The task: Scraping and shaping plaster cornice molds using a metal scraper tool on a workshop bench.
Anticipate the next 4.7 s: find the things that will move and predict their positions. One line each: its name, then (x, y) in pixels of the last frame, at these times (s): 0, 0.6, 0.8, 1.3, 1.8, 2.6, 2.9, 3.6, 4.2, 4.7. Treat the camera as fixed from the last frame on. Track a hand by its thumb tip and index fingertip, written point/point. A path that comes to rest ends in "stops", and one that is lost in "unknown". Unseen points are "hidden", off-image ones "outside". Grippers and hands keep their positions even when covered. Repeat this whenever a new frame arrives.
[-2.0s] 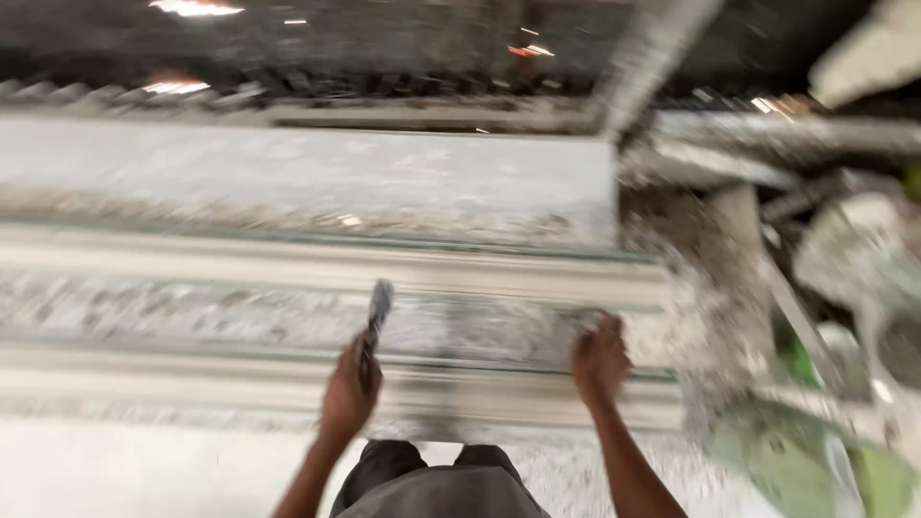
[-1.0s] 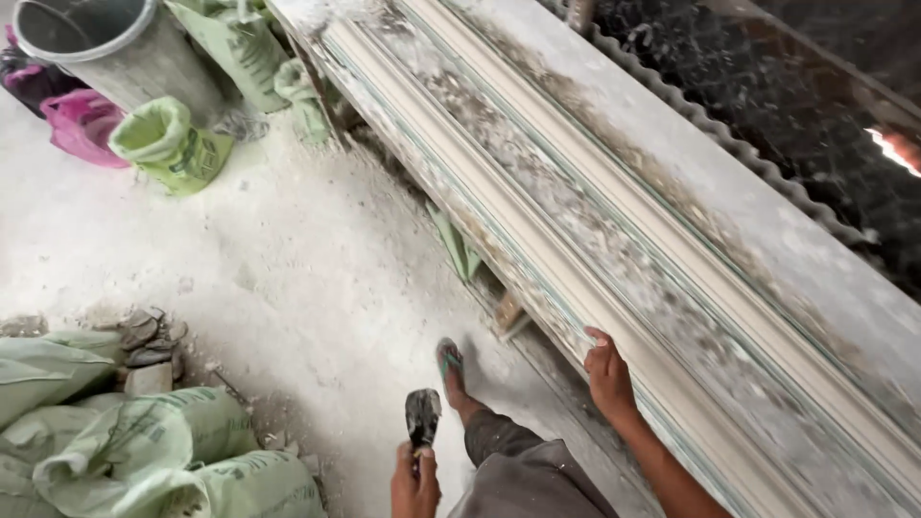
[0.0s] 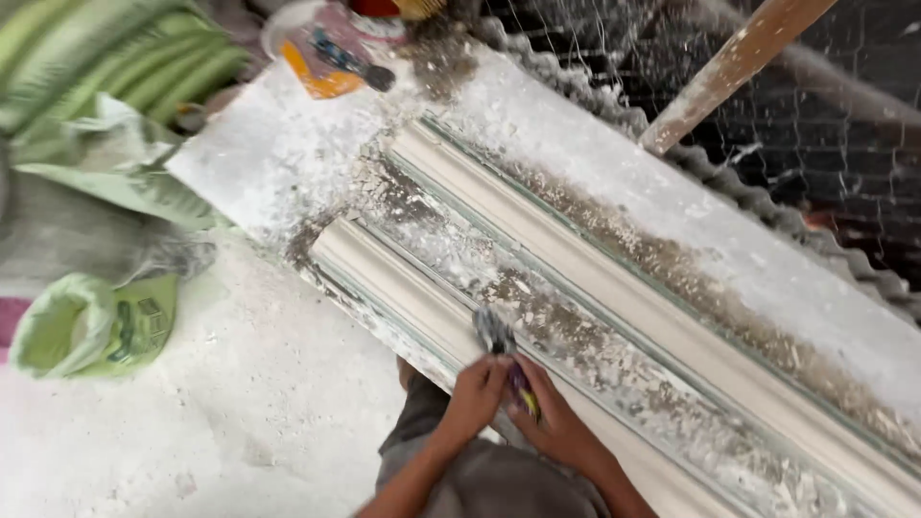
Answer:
metal scraper with purple and yellow handle: (508, 361) (423, 211) (434, 209) (423, 200) (410, 196) (379, 195) (370, 161) (375, 144) (418, 175) (409, 166)
left hand: (506, 372)/(512, 383) (400, 204)/(407, 183) (415, 206)/(422, 191) (398, 202)/(406, 186) (394, 195)/(394, 183) (367, 212)/(371, 211) (364, 160)/(368, 154) (358, 141)/(376, 146) (402, 167)/(411, 174) (394, 161)/(405, 165)
right hand: (514, 401)/(524, 350) (426, 229)/(432, 210) (437, 225)/(443, 207) (421, 207)/(424, 194) (415, 201)/(414, 187) (453, 295)/(468, 275) (519, 306)/(548, 294) (515, 301)/(548, 290) (510, 296)/(545, 287) (508, 294)/(543, 284)

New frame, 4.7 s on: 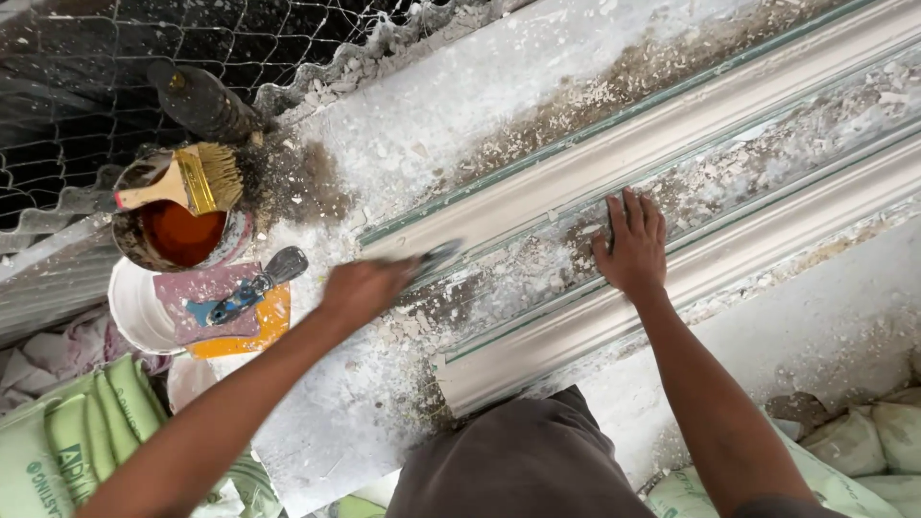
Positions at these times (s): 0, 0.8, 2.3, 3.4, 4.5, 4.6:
metal scraper with purple and yellow handle: (422, 262) (425, 270) (502, 227) (478, 240) (486, 232) (465, 235)
left hand: (411, 275)/(415, 264) (409, 290)/(418, 268) (485, 251)/(491, 240) (467, 253)/(470, 241) (481, 245)/(481, 236) (463, 249)/(462, 241)
right hand: (600, 234)/(613, 194) (605, 233)/(617, 195) (599, 235)/(611, 196) (589, 240)/(603, 203) (582, 240)/(597, 204) (583, 236)/(599, 202)

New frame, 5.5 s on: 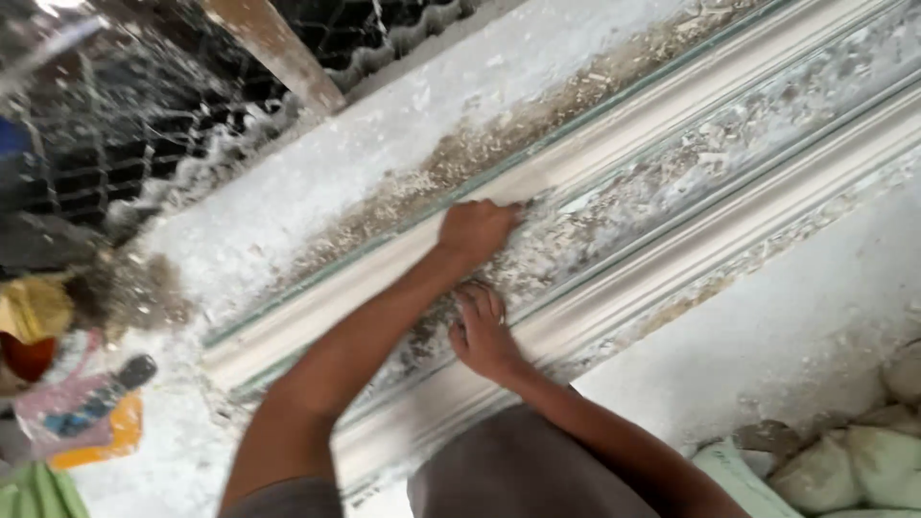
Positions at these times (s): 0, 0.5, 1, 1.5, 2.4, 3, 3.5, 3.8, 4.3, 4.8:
metal scraper with purple and yellow handle: (521, 210) (470, 249) (559, 218) (680, 152) (634, 180) (754, 125) (667, 159) (850, 102) (777, 128) (802, 111)
left hand: (510, 221)/(504, 220) (464, 263)/(463, 248) (546, 231)/(550, 217) (664, 165)/(667, 162) (625, 192)/(628, 189) (741, 132)/(737, 131) (670, 179)/(661, 170) (825, 121)/(827, 115) (774, 140)/(770, 127) (801, 121)/(792, 113)
right hand: (453, 322)/(456, 290) (699, 196)/(722, 164) (695, 201)/(707, 165) (690, 199)/(712, 168) (684, 209)/(701, 176) (694, 202)/(714, 170) (905, 133)/(902, 141) (902, 124)/(914, 94) (905, 124)/outside (895, 120)/(912, 88)

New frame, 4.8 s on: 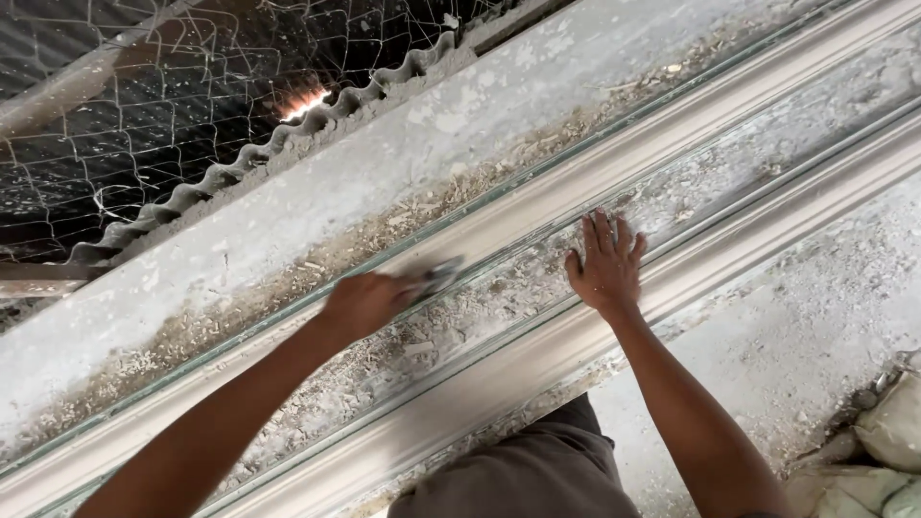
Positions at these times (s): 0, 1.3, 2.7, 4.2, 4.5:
metal scraper with purple and yellow handle: (424, 281) (629, 182) (725, 156) (755, 144) (796, 118)
left hand: (415, 296)/(423, 280) (623, 201)/(615, 193) (706, 175)/(720, 156) (758, 155)/(729, 159) (800, 128)/(770, 139)
right hand: (572, 253)/(588, 216) (743, 181)/(748, 146) (764, 187)/(768, 152) (862, 165)/(862, 161) outside

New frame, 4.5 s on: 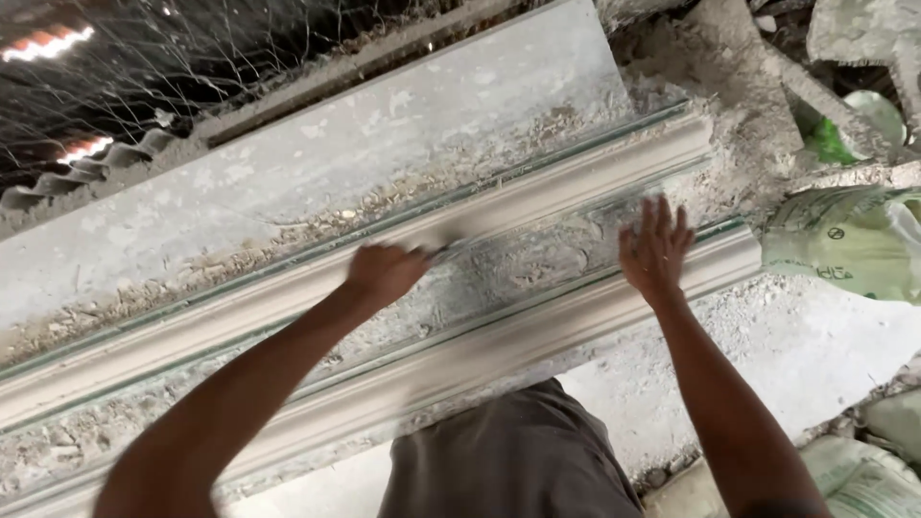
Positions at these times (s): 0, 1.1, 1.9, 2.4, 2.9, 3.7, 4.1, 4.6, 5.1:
metal scraper with purple and yellow handle: (436, 252) (490, 229) (452, 250) (491, 243) (536, 224) (504, 240) (522, 238) (541, 212) (542, 224)
left hand: (428, 266)/(413, 269) (479, 247)/(471, 240) (449, 264)/(436, 258) (491, 254)/(480, 242) (522, 246)/(511, 234) (498, 254)/(492, 238) (507, 255)/(524, 234) (520, 241)/(531, 223) (518, 251)/(532, 231)
right hand: (626, 229)/(645, 204) (622, 222)/(643, 191) (619, 223)/(642, 191) (619, 225)/(641, 193) (618, 224)/(638, 192) (633, 229)/(639, 204) (631, 223)/(646, 189) (641, 220)/(653, 187) (632, 231)/(644, 199)

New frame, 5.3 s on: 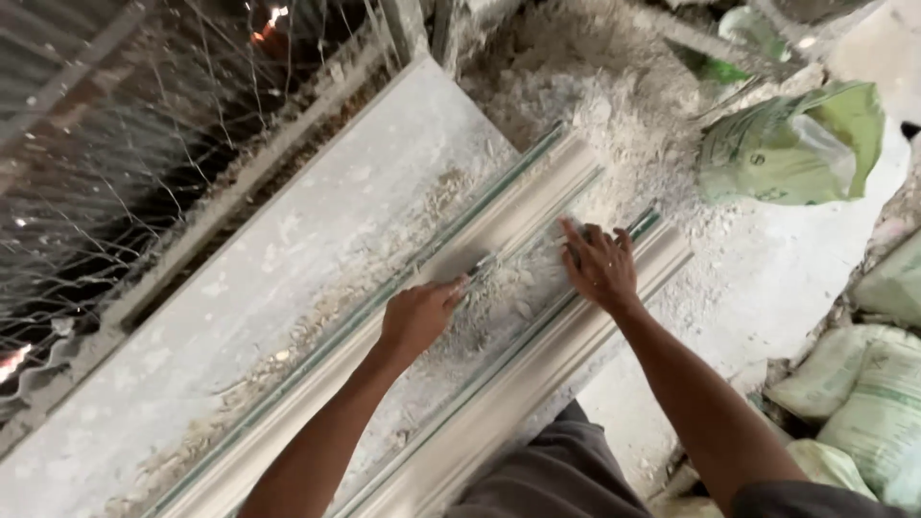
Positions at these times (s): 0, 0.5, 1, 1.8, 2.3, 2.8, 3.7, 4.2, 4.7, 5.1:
metal scraper with purple and yellow handle: (469, 275) (468, 280) (466, 290) (481, 263) (488, 260) (474, 269) (523, 232) (513, 236) (444, 218) (446, 168)
left hand: (449, 303)/(459, 284) (457, 304)/(460, 282) (452, 319)/(455, 298) (467, 282)/(470, 267) (469, 292)/(478, 270) (462, 283)/(476, 267) (490, 259)/(513, 232) (493, 257)/(505, 238) (424, 249)/(429, 219) (436, 189)/(442, 178)
right hand: (565, 251)/(562, 216) (560, 254)/(559, 222) (562, 255)/(560, 221) (545, 262)/(552, 224) (549, 262)/(558, 221) (540, 269)/(554, 232) (542, 266)/(553, 233) (544, 262)/(553, 228) (545, 266)/(550, 231) (543, 268)/(556, 236)

